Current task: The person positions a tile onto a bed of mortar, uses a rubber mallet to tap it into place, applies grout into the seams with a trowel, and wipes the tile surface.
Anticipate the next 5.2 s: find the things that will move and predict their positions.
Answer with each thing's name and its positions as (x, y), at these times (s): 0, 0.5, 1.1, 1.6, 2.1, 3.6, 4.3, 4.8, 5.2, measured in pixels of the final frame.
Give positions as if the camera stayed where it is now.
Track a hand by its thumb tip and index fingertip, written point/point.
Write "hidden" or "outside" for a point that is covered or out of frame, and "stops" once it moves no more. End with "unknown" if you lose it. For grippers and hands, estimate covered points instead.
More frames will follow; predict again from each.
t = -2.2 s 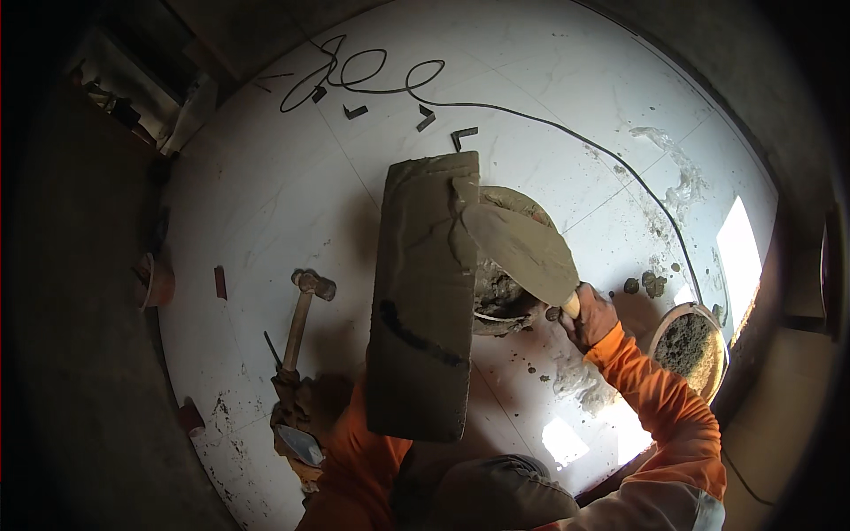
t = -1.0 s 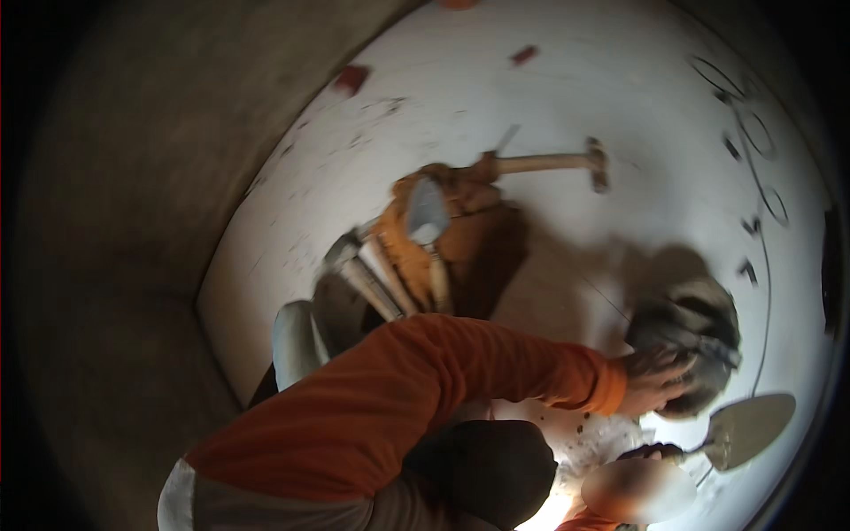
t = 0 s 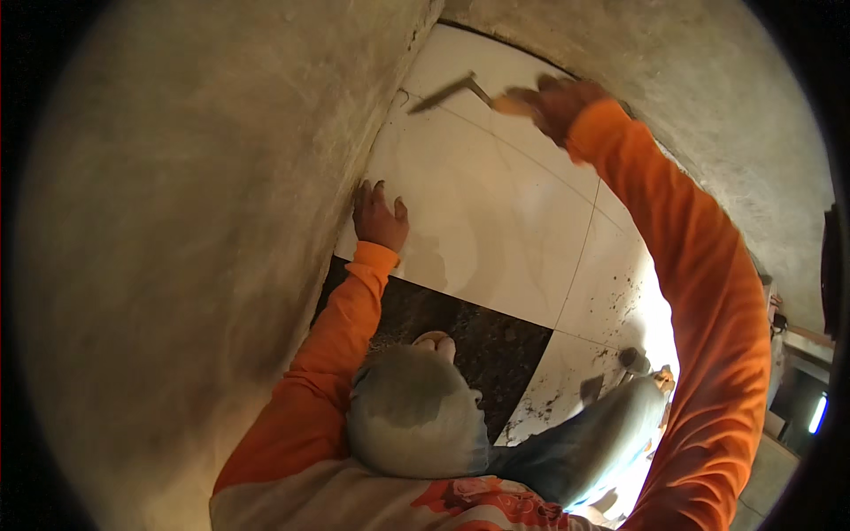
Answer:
large wooden-handled trowel: (465, 88) (413, 73) (416, 68) (420, 82) (400, 94) (411, 92) (421, 109) stops
small pointed steel trowel: (648, 420) (648, 420) (648, 420) (648, 420) (648, 420) (648, 420) (648, 420) (648, 420) (699, 307)
left hand: (399, 198)/(381, 181) (419, 160)/(388, 145) (413, 148)/(391, 151) (413, 154)/(392, 155) (405, 162)/(390, 162) (418, 158)/(395, 150) (383, 167)/(362, 158) (371, 222)/(346, 211) (366, 232)/(340, 224)
right hand: (561, 125)/(522, 95) (469, 68)/(462, 61) (465, 71)/(463, 66) (479, 108)/(453, 92) (432, 132)/(434, 124) (412, 130)/(417, 124) (549, 188)/(569, 171) (602, 427)/(612, 430) (678, 354)/(683, 356)

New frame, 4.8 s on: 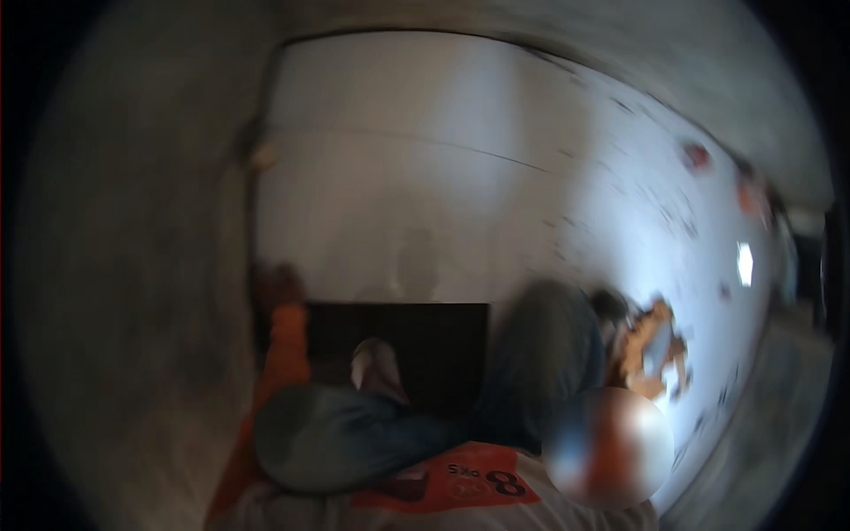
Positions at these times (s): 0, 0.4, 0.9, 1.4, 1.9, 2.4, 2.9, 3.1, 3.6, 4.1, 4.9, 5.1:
small pointed steel trowel: (653, 356) (642, 213) (645, 332) (259, 100) (193, 104) (187, 106) (196, 111) (203, 125) (195, 123) (223, 119) (238, 107) (219, 115)
left hand: (271, 269)/(250, 268) (265, 281)/(244, 284) (259, 281)/(240, 282) (265, 288)/(247, 290) (274, 286)/(257, 289) (280, 288)/(264, 297) (279, 286)/(265, 297) (279, 286)/(267, 299) (272, 288)/(263, 302) stops
right hand: (600, 370)/(614, 368) (644, 274)/(654, 272) (612, 357)/(630, 339) (440, 87)/(442, 60) (255, 77)/(272, 53) (249, 102)/(260, 93) (243, 128)/(252, 125) (244, 153)/(252, 149) (269, 142)/(271, 135) (279, 152)/(268, 137) (297, 145)/(301, 133) (267, 167)/(266, 145)

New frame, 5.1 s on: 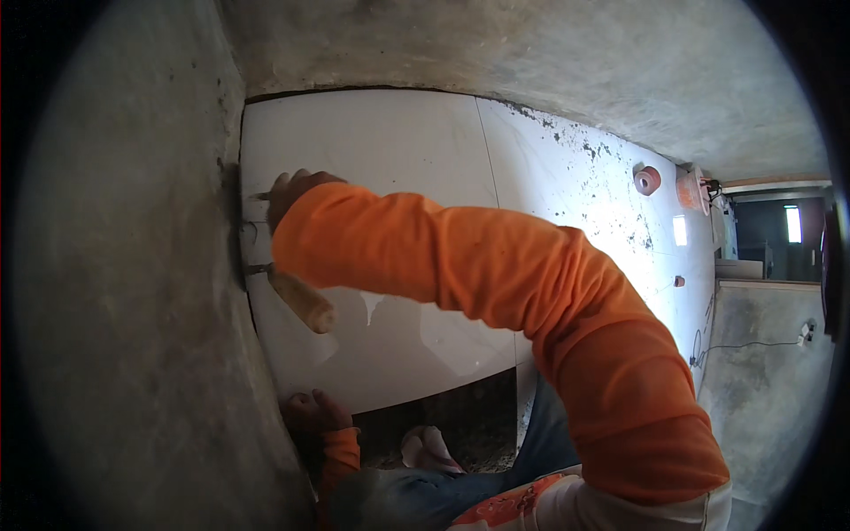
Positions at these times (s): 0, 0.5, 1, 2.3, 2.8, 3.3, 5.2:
small pointed steel trowel: (252, 195) (298, 187) (294, 193) (624, 249) (573, 219) (237, 177) (286, 194)
left hand: (316, 388)/(303, 401) (322, 396)/(308, 404) (322, 392)/(310, 401) (313, 378)/(304, 388) (310, 380)/(301, 391) (319, 385)/(307, 396) (287, 267)/(258, 260)
right hand: (316, 262)/(301, 228) (346, 220)/(347, 197) (344, 217)/(356, 194) (621, 287)/(624, 290) (595, 280)/(596, 264) (298, 185)/(295, 172) (335, 228)/(316, 202)

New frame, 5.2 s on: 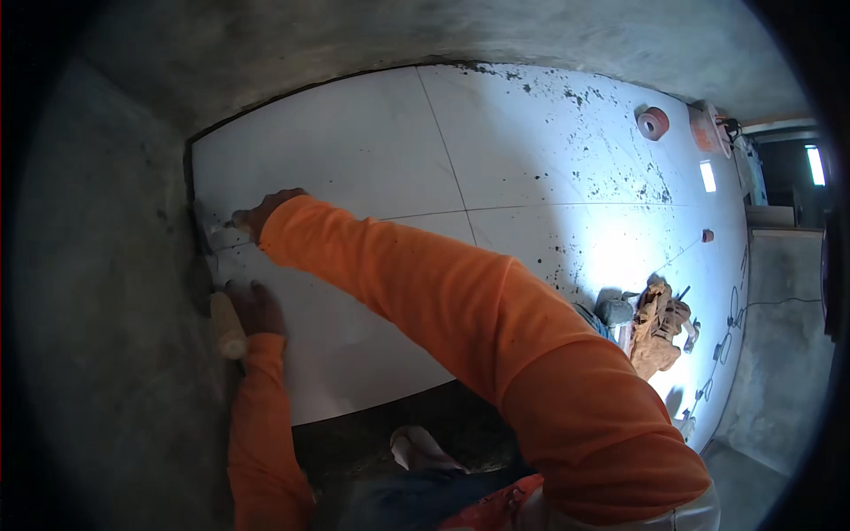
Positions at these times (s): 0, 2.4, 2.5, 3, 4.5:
pink plastic basin of tools: (708, 130) (708, 130) (708, 130) (708, 130) (675, 170)
left hand: (256, 283)/(232, 281) (351, 98)/(330, 85) (469, 9)/(422, 3) (719, 150)/(727, 146) (688, 193)/(684, 191)
right hand: (270, 244)/(254, 222) (682, 305)/(688, 299) (682, 269)/(686, 272) (692, 252)/(701, 263) (689, 258)/(698, 265)

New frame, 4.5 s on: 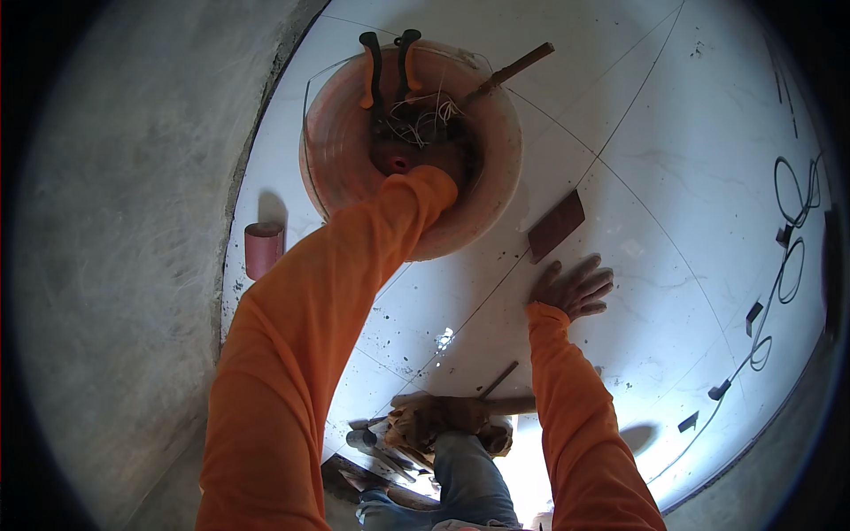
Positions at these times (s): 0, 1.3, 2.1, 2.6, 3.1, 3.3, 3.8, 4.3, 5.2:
small pointed steel trowel: hidden hidden (245, 456) (245, 456) (245, 456) (251, 440) (243, 430) (246, 427) (251, 425)
small thin metal nail: hidden hidden hidden (286, 512) (275, 445) (274, 429) (295, 432) hidden hidden
left hand: (460, 168)/(462, 160) (462, 156)/(460, 152) (355, 517)/(355, 509) (286, 513)/(285, 511) (247, 460)/(237, 454) (256, 440)/(248, 437) (248, 429)/(243, 428) (252, 422)/(248, 422) (256, 419)/(249, 418)
right hand: (561, 265)/(600, 259) (563, 259)/(600, 256) (526, 267)/(535, 245) (282, 510)/(281, 508) (272, 447)/(276, 443) (271, 431)/(273, 425) (292, 433)/(297, 429) (269, 421)/(269, 416) (237, 412)/(236, 405)

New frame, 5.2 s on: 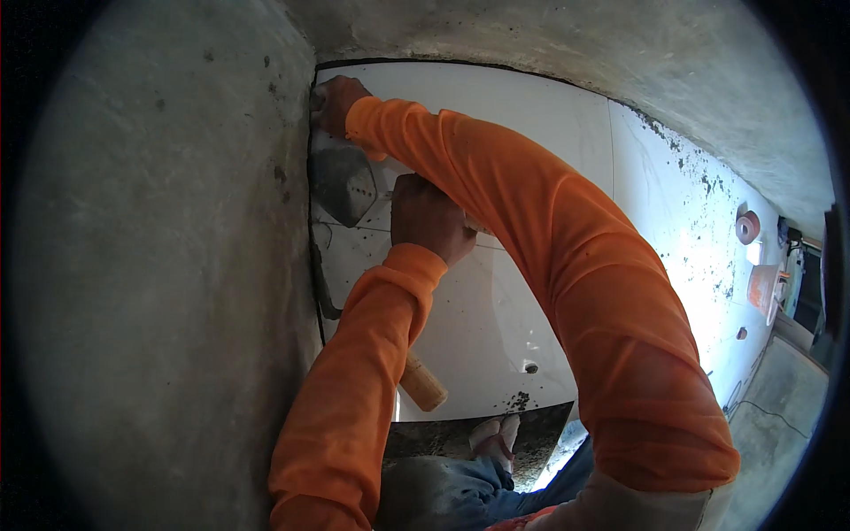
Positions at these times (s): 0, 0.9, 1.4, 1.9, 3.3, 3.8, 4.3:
small pointed steel trowel: (376, 194) (372, 195) (371, 194) (373, 193) (372, 187) (318, 145) hidden
left hand: (464, 209)/(465, 187) (471, 200)/(454, 169) (462, 205)/(455, 190) (446, 210)/(445, 194) (443, 204)/(437, 193) (338, 152)/(331, 131) (351, 154)/(327, 132)
right hand: (307, 120)/(316, 108) (314, 139)/(316, 118) (325, 120)/(319, 107) (426, 131)/(422, 126) (553, 118)/(563, 121) (675, 451)/(675, 456) (753, 340)/(749, 344)

